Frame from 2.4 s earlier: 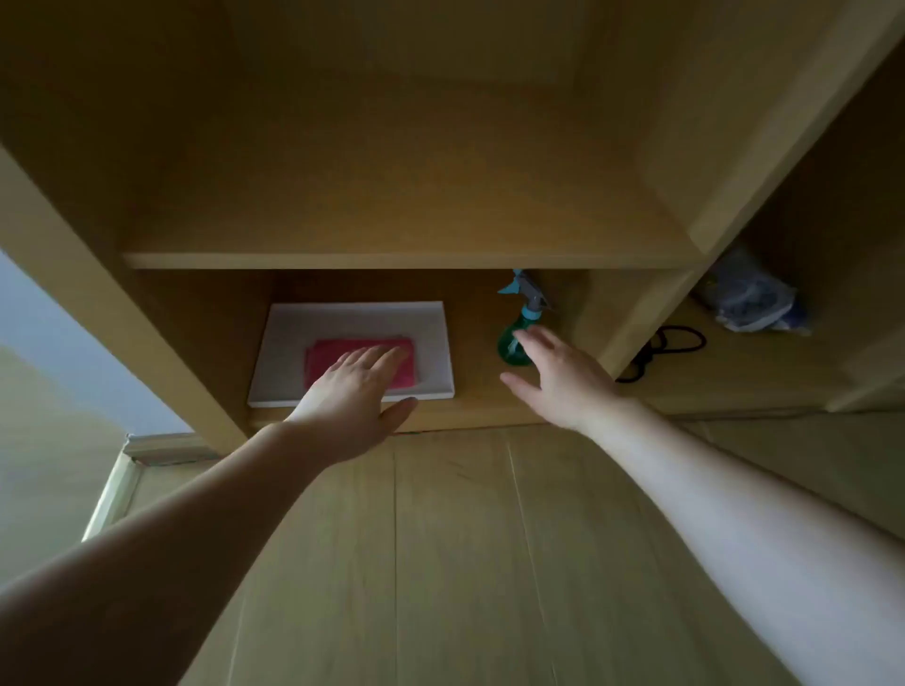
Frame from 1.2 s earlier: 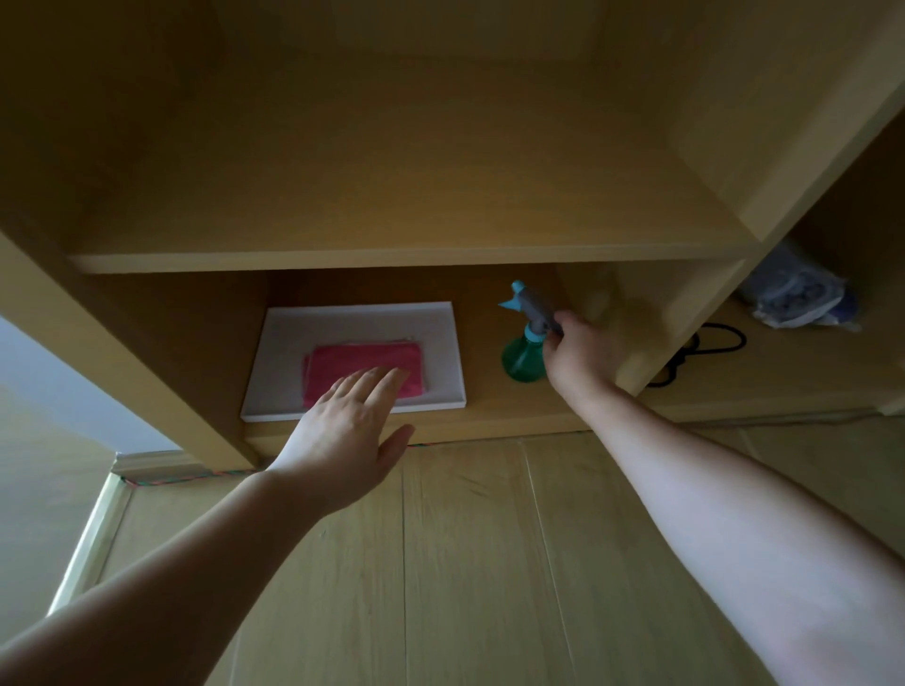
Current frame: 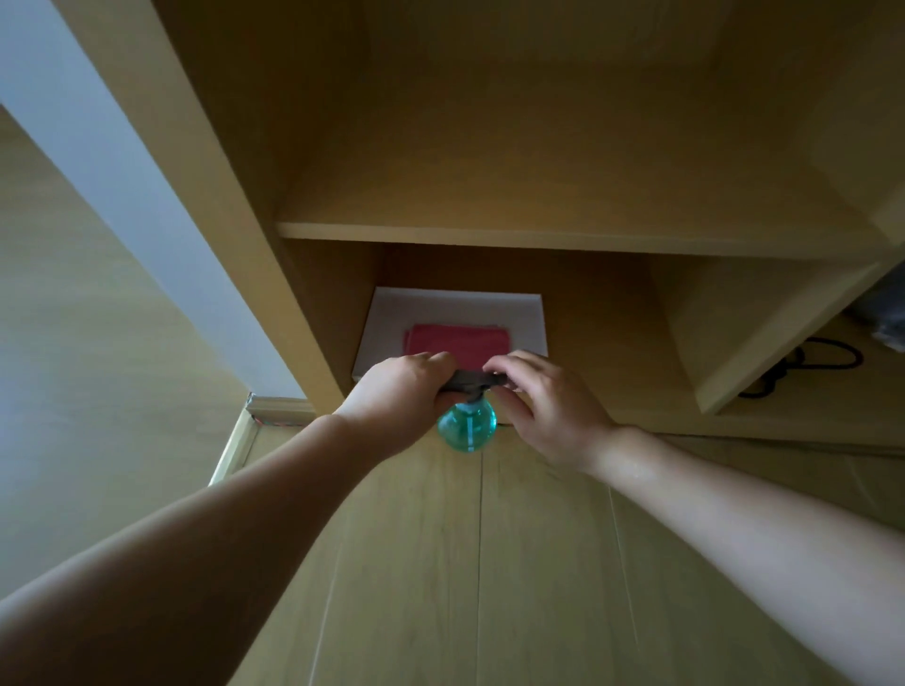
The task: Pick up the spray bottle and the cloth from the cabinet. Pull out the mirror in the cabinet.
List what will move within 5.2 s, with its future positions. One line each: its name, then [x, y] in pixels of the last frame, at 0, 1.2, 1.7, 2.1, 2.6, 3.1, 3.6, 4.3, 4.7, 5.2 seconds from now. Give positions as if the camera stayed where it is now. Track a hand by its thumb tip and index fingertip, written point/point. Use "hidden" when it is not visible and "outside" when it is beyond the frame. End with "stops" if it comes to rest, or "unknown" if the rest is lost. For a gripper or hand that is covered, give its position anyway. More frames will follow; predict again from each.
green spray bottle: [468, 414] [350, 420] [366, 426] [432, 418] [535, 310] hidden hidden hidden hidden hidden
pink cloth: [458, 347] [458, 351] [433, 362] [448, 355] [567, 218] hidden hidden hidden hidden hidden
left hand: [469, 388]/[447, 379] [360, 397]/[343, 394] [381, 397]/[368, 392] [431, 387]/[428, 372] [534, 262]/[526, 244] unknown
right hand: [494, 385]/[483, 369] [438, 364]/[438, 349] [457, 366]/[443, 353] [466, 362]/[443, 346] [550, 241]/[544, 158] unknown

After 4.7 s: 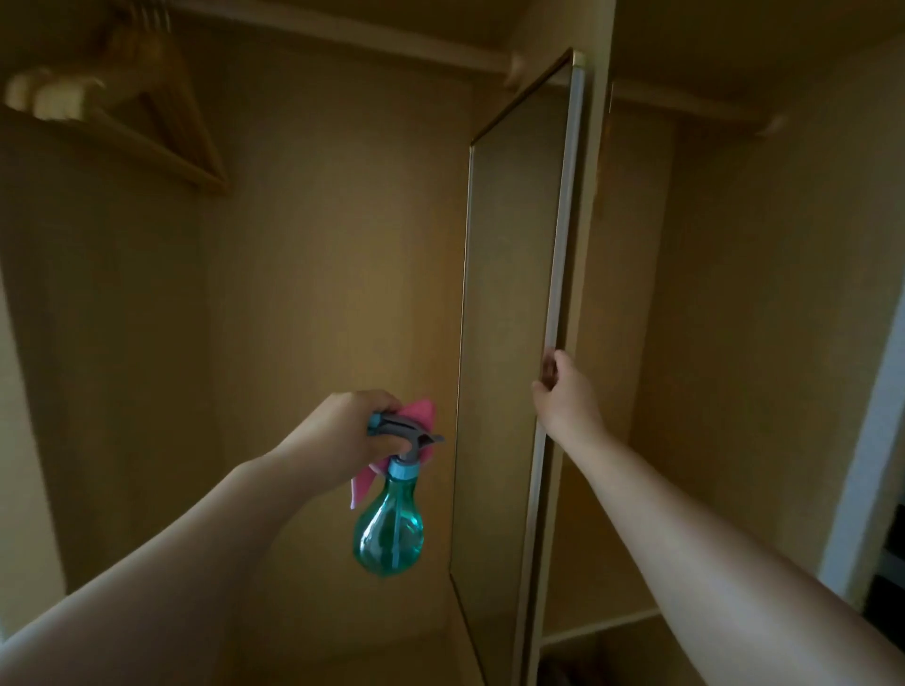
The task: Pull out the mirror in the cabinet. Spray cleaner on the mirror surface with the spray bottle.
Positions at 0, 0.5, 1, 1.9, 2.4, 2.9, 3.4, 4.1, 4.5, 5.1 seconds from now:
green spray bottle: [393, 506] [453, 547] [466, 607] [459, 672] [523, 580] [565, 578] [572, 600] [640, 549] [653, 536] [741, 467]
pink cloth: [396, 438] [449, 469] [461, 507] [469, 545] [523, 482] [552, 473] [548, 484] [610, 442] [609, 436] [588, 447]
framed full-length mirror: [511, 382] [520, 384] [541, 399] [569, 438] [570, 409] [554, 413] [521, 413] [590, 418] stops
left hand: [405, 444]/[407, 431] [451, 477]/[457, 459] [464, 513]/[475, 497] [475, 547]/[483, 533] [532, 486]/[535, 468] [566, 481]/[555, 454] [559, 496]/[553, 474] [625, 447]/[622, 418] [627, 470]/[615, 399] [566, 423]/[600, 362]
right hand: [535, 381]/[543, 349] [553, 391]/[565, 354] [594, 417]/[598, 377] [620, 490]/[632, 442] [701, 461]/[695, 439] [699, 430]/[708, 442] [656, 407]/[651, 392] [656, 498]/[629, 446] [631, 486]/[613, 411] [759, 407]/[708, 336]

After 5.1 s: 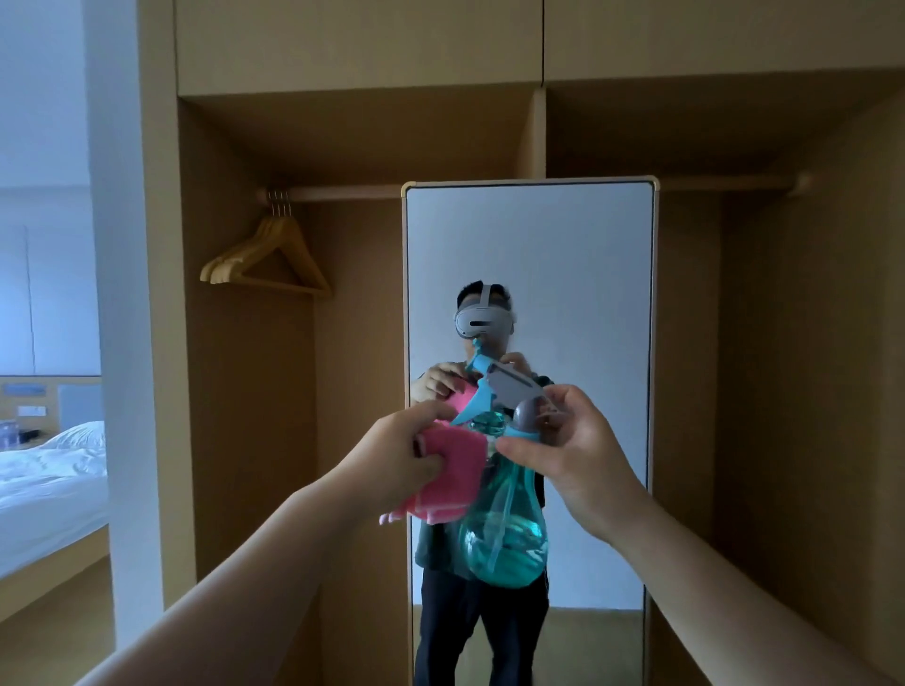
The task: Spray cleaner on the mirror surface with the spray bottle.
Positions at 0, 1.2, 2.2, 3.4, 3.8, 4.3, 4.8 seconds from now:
green spray bottle: [509, 488] [504, 383] [583, 378] [698, 387] [723, 400] [727, 464] [745, 515]
pink cloth: [447, 474] [367, 425] [396, 416] [441, 413] [452, 421] [455, 442] [449, 462]
left hand: [433, 456]/[461, 416] [377, 386]/[378, 371] [402, 385]/[414, 378] [447, 391]/[456, 367] [457, 402]/[466, 378] [460, 422]/[470, 401] [452, 442]/[463, 420]
right hand: [498, 444]/[517, 399] [485, 332]/[474, 315] [549, 316]/[534, 307] [665, 317]/[658, 312] [681, 328]/[681, 322] [679, 391]/[672, 376] [688, 441]/[678, 435]

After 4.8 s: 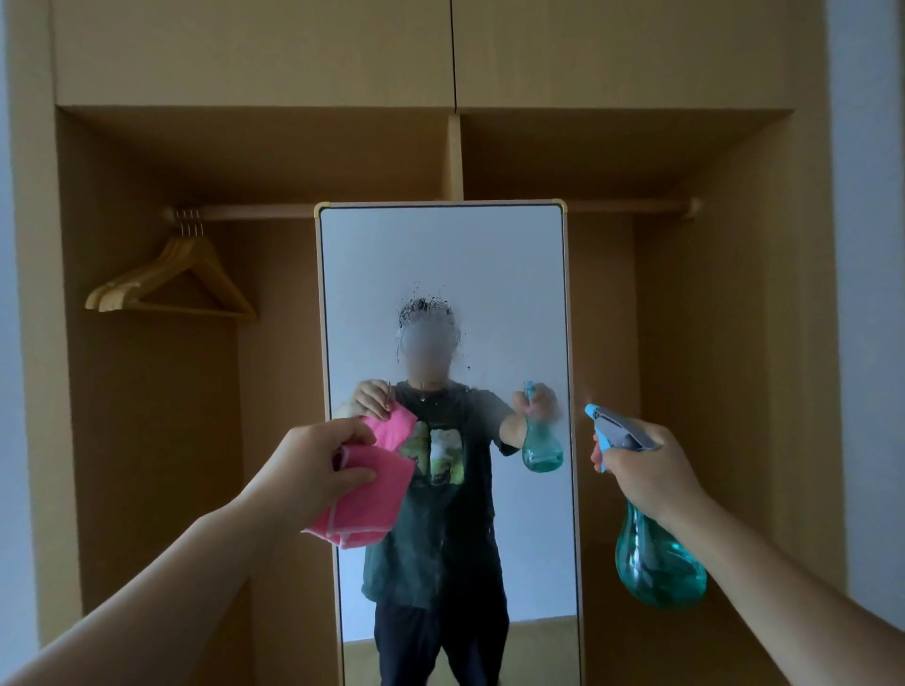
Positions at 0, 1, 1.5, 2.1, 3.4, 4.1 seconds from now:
green spray bottle: [653, 521] [588, 538] [531, 538] [498, 551] [549, 674] [621, 685]
pink cloth: [365, 495] [320, 521] [286, 532] [266, 550] [305, 633] [368, 634]
left hand: [370, 472]/[379, 449] [327, 493]/[337, 466] [292, 509]/[302, 479] [268, 523]/[279, 493] [304, 608]/[317, 585] [364, 606]/[380, 595]
right hand: [601, 452]/[592, 447] [540, 472]/[530, 471] [497, 477]/[468, 460] [465, 490]/[436, 468] [509, 595]/[496, 582] [574, 606]/[557, 577]

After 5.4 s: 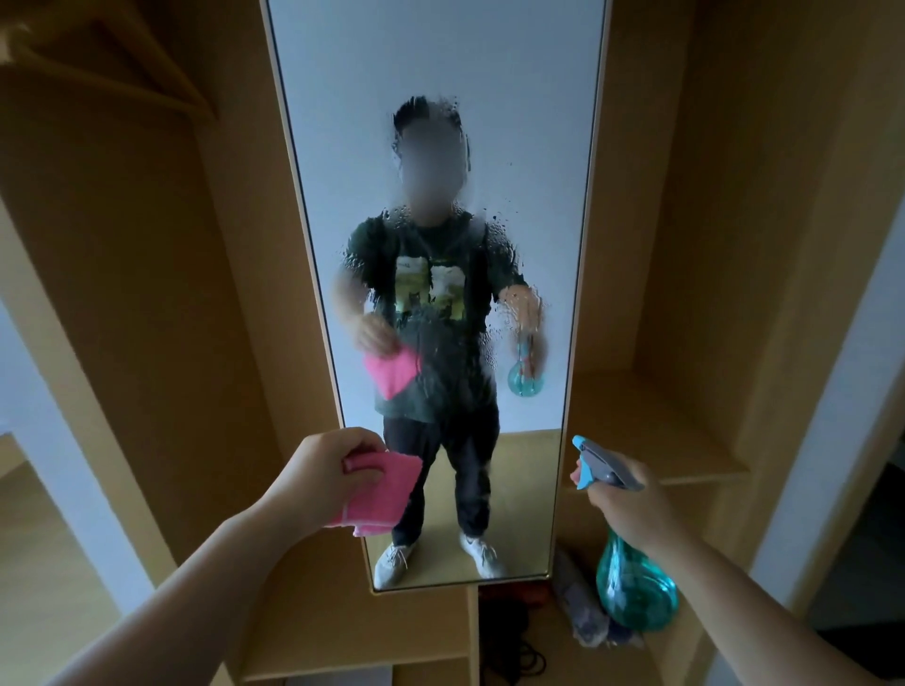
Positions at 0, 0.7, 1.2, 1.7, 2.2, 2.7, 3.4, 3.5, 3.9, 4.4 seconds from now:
green spray bottle: [631, 549] [588, 562] [559, 557] [492, 548] [487, 565] [468, 631] [482, 674] [487, 670] [527, 662] [562, 653]
pink cloth: [379, 491] [339, 519] [314, 526] [286, 528] [270, 540] [281, 585] [297, 620] [302, 620] [334, 625] [373, 617]
left hand: [371, 473]/[387, 457] [335, 502]/[349, 481] [309, 506]/[323, 487] [281, 507]/[295, 486] [269, 518]/[277, 499] [281, 562]/[292, 542] [296, 600]/[303, 584] [299, 601]/[307, 583] [324, 607]/[337, 595] [361, 598]/[377, 584]
right hand: [595, 495]/[573, 482] [553, 508]/[535, 482] [520, 497]/[513, 497] [465, 498]/[448, 500] [455, 510]/[443, 511] [434, 572]/[428, 549] [445, 605]/[439, 591] [454, 606]/[446, 592] [497, 604]/[491, 586] [528, 589]/[524, 593]

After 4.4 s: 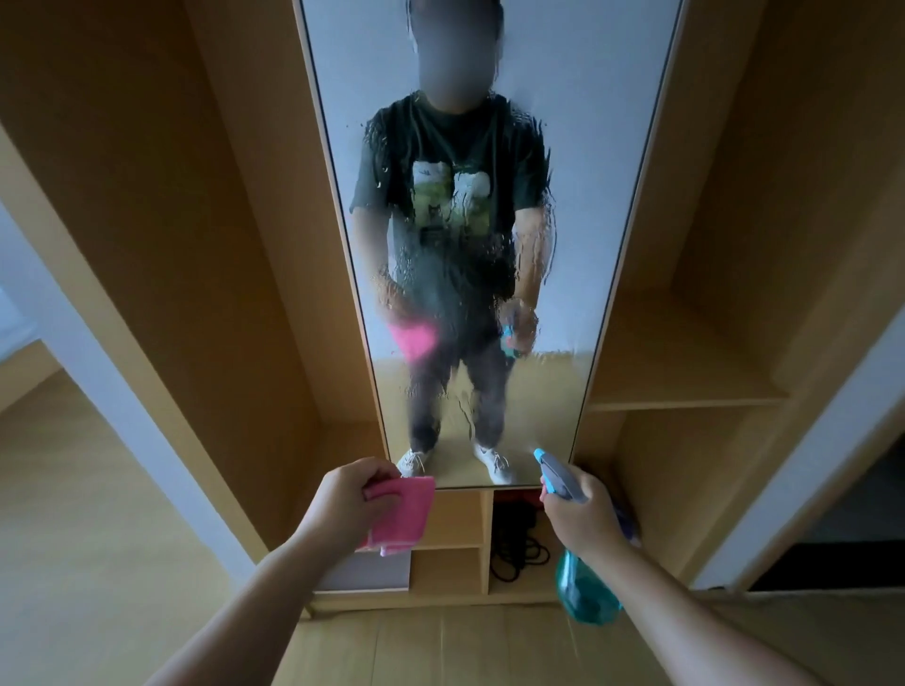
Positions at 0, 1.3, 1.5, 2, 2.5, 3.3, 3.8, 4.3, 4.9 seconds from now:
green spray bottle: [583, 554] [626, 592] [620, 597] [589, 602] [526, 593] [567, 566] [730, 521] [757, 437] [741, 342]
pink cloth: [399, 513] [424, 529] [419, 541] [391, 552] [346, 557] [408, 538] [592, 506] [670, 444] [697, 389]
left hand: [387, 497]/[402, 485] [411, 517]/[425, 505] [407, 525]/[423, 517] [378, 540]/[392, 528] [339, 540]/[349, 528] [397, 521]/[411, 513] [575, 489]/[599, 482] [655, 432]/[681, 420] [688, 374]/[702, 371]
right hand: [551, 496]/[548, 500] [596, 539]/[584, 519] [588, 544]/[579, 528] [554, 552]/[543, 536] [494, 544]/[478, 530] [540, 525]/[530, 514] [702, 495]/[706, 448] [739, 413]/[756, 412] [728, 328]/[735, 319]

